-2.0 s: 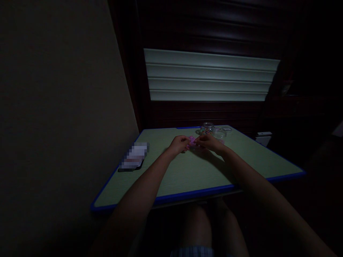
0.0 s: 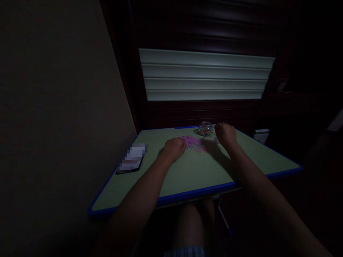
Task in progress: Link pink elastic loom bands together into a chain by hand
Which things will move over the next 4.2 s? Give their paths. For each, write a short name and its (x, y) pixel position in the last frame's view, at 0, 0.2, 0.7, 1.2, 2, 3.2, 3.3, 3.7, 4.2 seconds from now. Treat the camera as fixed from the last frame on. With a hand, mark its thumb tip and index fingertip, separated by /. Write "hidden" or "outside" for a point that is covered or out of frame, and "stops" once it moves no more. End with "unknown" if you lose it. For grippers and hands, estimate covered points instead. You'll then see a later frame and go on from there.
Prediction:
small pink loom band: hidden hidden hidden hidden (196, 144) (192, 140) stops
left hand: (186, 144)/(183, 146) (186, 144)/(183, 146) (186, 144)/(183, 146) (186, 144)/(184, 146) (187, 144)/(184, 146) (189, 142)/(189, 142) stops
right hand: (217, 128)/(216, 129) (205, 134)/(203, 136) (198, 147)/(195, 148) (197, 148)/(196, 149) (199, 146)/(196, 146) (196, 141)/(193, 141) (197, 141)/(193, 142) (196, 136)/(196, 139) (194, 137)/(195, 143)

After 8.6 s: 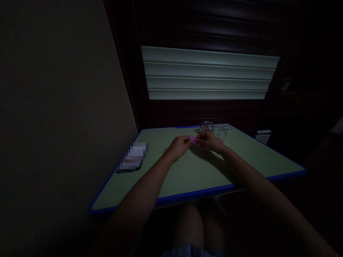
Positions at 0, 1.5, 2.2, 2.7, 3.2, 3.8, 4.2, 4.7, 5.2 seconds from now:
small pink loom band: (193, 141) (220, 129) hidden hidden hidden hidden hidden hidden hidden
small pink loom band: hidden hidden hidden hidden (200, 142) (198, 137) (196, 139) stops
right hand: (196, 141)/(196, 143) (222, 129)/(221, 130) (201, 147)/(199, 147) (202, 149)/(200, 150) (201, 146)/(200, 147) (198, 137)/(199, 138) stops

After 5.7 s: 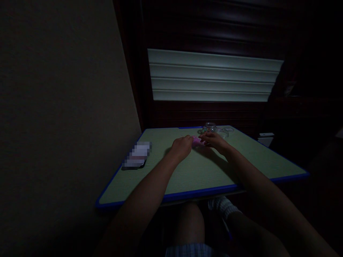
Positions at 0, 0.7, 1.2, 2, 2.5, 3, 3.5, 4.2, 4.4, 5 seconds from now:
left hand: (192, 143)/(193, 142) (194, 144)/(195, 142) (194, 142)/(195, 142) (194, 136)/(196, 143) (195, 138)/(196, 144) (195, 137)/(195, 143) (193, 138)/(193, 142) (194, 136)/(193, 142) stops

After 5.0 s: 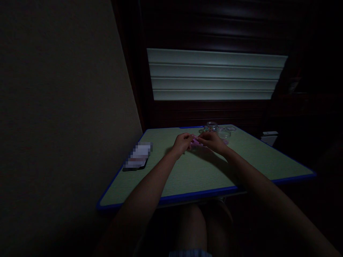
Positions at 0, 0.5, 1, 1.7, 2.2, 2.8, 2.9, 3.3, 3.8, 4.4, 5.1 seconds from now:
small pink loom band: (196, 138) (196, 137) (197, 138) (197, 139) (196, 139) (201, 137) (202, 136) (215, 129) (223, 128) (225, 129) hidden
left hand: (194, 135)/(194, 141) (194, 136)/(195, 141) (195, 138)/(195, 142) (196, 139)/(195, 141) (195, 141)/(196, 142) (194, 144)/(193, 143) stops
right hand: (197, 139)/(198, 143) (199, 137)/(199, 140) (199, 137)/(200, 139) (199, 138)/(200, 140) (200, 139)/(200, 141) (204, 139)/(201, 139) (205, 137)/(203, 138) (216, 129)/(215, 130) (225, 127)/(225, 128) stops

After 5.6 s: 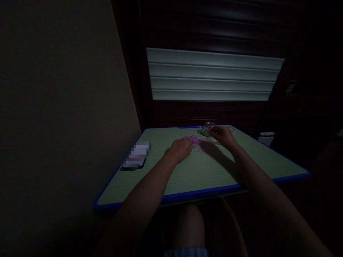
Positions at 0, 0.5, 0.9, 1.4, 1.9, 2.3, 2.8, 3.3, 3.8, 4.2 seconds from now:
small pink loom band: hidden hidden hidden (200, 147) (200, 143) (199, 139) (197, 140) (198, 140) (196, 140) (200, 135)
left hand: (193, 145)/(191, 146) (193, 145)/(191, 146) (193, 145)/(191, 146) (193, 146)/(191, 146) (193, 145)/(192, 145) (195, 142)/(195, 144) (195, 142)/(197, 143) (196, 143)/(197, 144) (193, 142)/(196, 142) (193, 143)/(194, 144)
right hand: (210, 132)/(209, 132) (204, 147)/(202, 146) (204, 150)/(200, 150) (203, 150)/(200, 151) (203, 145)/(201, 146) (203, 140)/(200, 141) (202, 140)/(199, 141) (202, 140)/(198, 141) (201, 141)/(198, 142) (201, 138)/(199, 137)

